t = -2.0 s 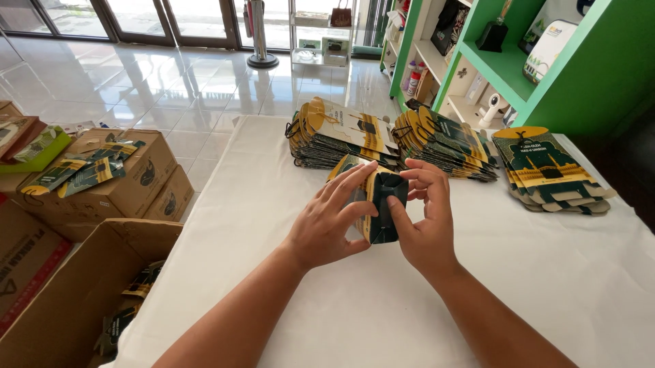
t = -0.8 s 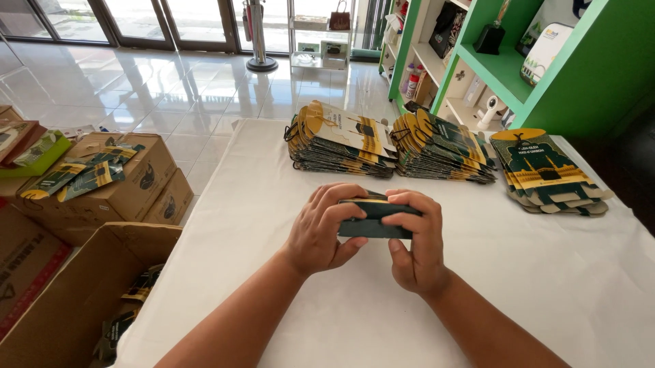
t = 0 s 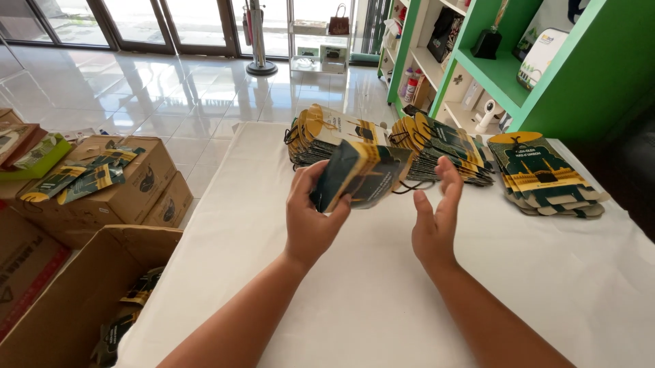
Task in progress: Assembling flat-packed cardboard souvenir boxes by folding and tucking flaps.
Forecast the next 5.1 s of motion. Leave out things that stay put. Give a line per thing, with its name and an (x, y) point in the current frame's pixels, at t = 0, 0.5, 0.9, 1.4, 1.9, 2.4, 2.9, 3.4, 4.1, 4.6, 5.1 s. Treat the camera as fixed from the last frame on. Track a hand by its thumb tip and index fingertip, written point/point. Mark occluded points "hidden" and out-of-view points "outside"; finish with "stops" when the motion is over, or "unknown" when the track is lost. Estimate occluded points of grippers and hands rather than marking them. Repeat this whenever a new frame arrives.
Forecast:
green and yellow cardboard souvenir box with cord handle: (358, 177) (392, 188) (366, 204) (368, 209) (372, 210) (369, 209) (366, 208) (367, 214) stops
left hand: (345, 197)/(326, 160) (361, 198)/(330, 163) (385, 242)/(352, 165) (381, 245)/(359, 171) (375, 245)/(356, 178) (376, 245)/(353, 173) (378, 248)/(353, 170) (370, 223)/(361, 196) (364, 210)/(368, 206) (358, 207)/(349, 193) (357, 205)/(349, 192)
right hand: (421, 191)/(443, 162) (400, 199)/(413, 176) (381, 252)/(380, 173) (382, 225)/(378, 230) (469, 114)/(480, 116) (406, 187)/(394, 166) (390, 215)/(389, 197) (392, 216)/(387, 187) (390, 217)/(376, 203) (399, 209)/(399, 192) (401, 208)/(398, 188)

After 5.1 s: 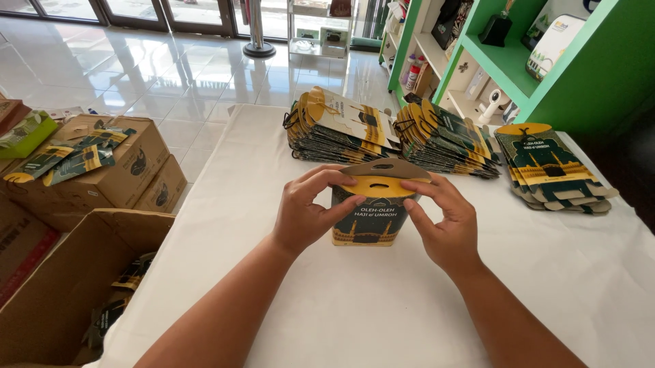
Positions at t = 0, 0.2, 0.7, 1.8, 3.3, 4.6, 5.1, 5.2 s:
green and yellow cardboard souvenir box with cord handle: (372, 205) (374, 204) (371, 190) (381, 205) (378, 212) (381, 210) (374, 194) (372, 197)
left hand: (361, 196)/(353, 182) (359, 195)/(350, 179) (381, 213)/(355, 162) (370, 205)/(372, 186) (358, 190)/(377, 199) (382, 227)/(377, 206) (360, 205)/(350, 167) (358, 200)/(339, 149)
right hand: (407, 200)/(404, 179) (410, 206)/(429, 159) (379, 219)/(400, 181) (398, 207)/(432, 171) (411, 194)/(386, 197) (398, 208)/(391, 206) (399, 220)/(423, 183) (394, 217)/(444, 153)

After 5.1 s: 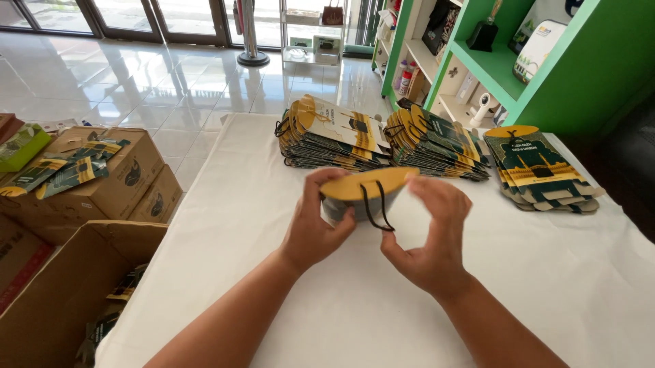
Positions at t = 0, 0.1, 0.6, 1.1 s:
green and yellow cardboard souvenir box with cord handle: (364, 198) (363, 201) (366, 195) (362, 179)
left hand: (351, 210)/(340, 173) (349, 205)/(329, 155) (354, 202)/(328, 161) (370, 211)/(351, 171)
right hand: (389, 224)/(411, 186) (385, 220)/(430, 157) (364, 221)/(374, 197) (371, 225)/(373, 188)

